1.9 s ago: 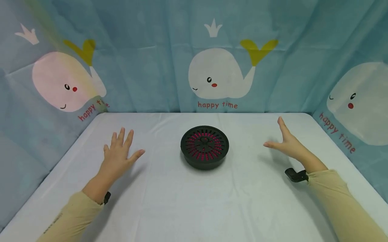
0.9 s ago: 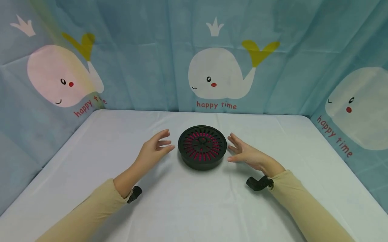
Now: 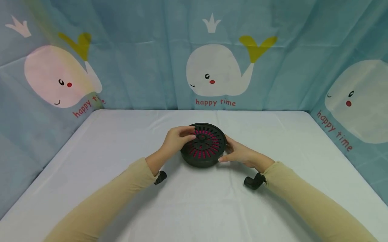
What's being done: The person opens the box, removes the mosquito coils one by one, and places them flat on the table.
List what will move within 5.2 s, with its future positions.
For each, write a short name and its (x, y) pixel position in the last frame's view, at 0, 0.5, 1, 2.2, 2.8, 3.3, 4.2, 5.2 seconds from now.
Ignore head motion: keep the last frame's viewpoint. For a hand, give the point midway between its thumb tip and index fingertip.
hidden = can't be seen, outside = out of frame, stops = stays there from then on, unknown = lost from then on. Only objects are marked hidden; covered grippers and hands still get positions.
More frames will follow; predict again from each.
black slotted lid: (203, 141) (203, 141) (205, 141) (204, 140) (204, 140) (205, 140) (204, 140) (180, 136)
left hand: (191, 132) (199, 131) (201, 131) (201, 132) (201, 131) (200, 131) (199, 130) (171, 123)

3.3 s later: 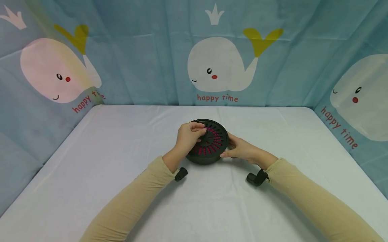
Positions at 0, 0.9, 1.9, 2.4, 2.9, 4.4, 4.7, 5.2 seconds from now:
black slotted lid: (207, 137) (206, 138) (181, 133) (163, 135) (151, 139) (137, 150) stops
left hand: (202, 128) (201, 127) (173, 120) (154, 122) (141, 126) (128, 139) stops

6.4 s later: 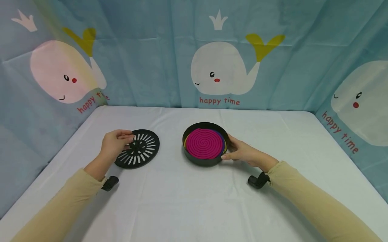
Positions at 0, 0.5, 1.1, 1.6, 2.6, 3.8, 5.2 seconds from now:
pink mosquito coil: (204, 143) (204, 143) (204, 143) (204, 143) (202, 144) (203, 143) (214, 133)
left hand: (126, 135) (131, 132) (164, 137) (180, 140) (186, 142) stops

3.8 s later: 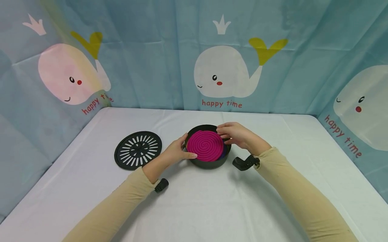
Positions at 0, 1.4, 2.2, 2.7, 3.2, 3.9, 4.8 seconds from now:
pink mosquito coil: (205, 145) (216, 135) (236, 122) (243, 122) (242, 127) (242, 129) (241, 131)
right hand: (214, 130) (226, 127) (247, 118) (254, 121) (252, 124) (254, 128) (263, 130)

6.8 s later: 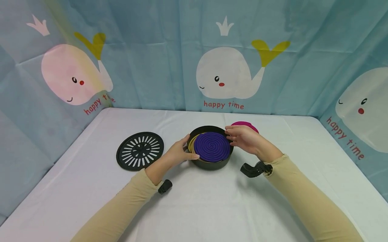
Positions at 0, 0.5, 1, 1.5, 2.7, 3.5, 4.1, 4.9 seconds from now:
purple mosquito coil: (212, 147) (209, 147) (208, 147) (207, 146) (205, 144) (213, 141) (230, 132) (256, 125)
right hand: (224, 129) (222, 130) (221, 132) (222, 130) (209, 142) (219, 139) (235, 132) (261, 124)

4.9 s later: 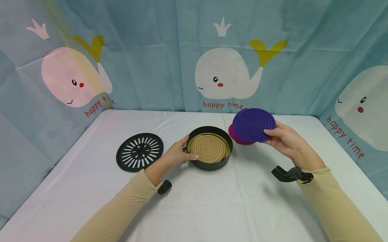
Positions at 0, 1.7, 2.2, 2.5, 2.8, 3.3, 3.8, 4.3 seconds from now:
purple mosquito coil: (254, 125) hidden hidden hidden (276, 130) (277, 133) stops

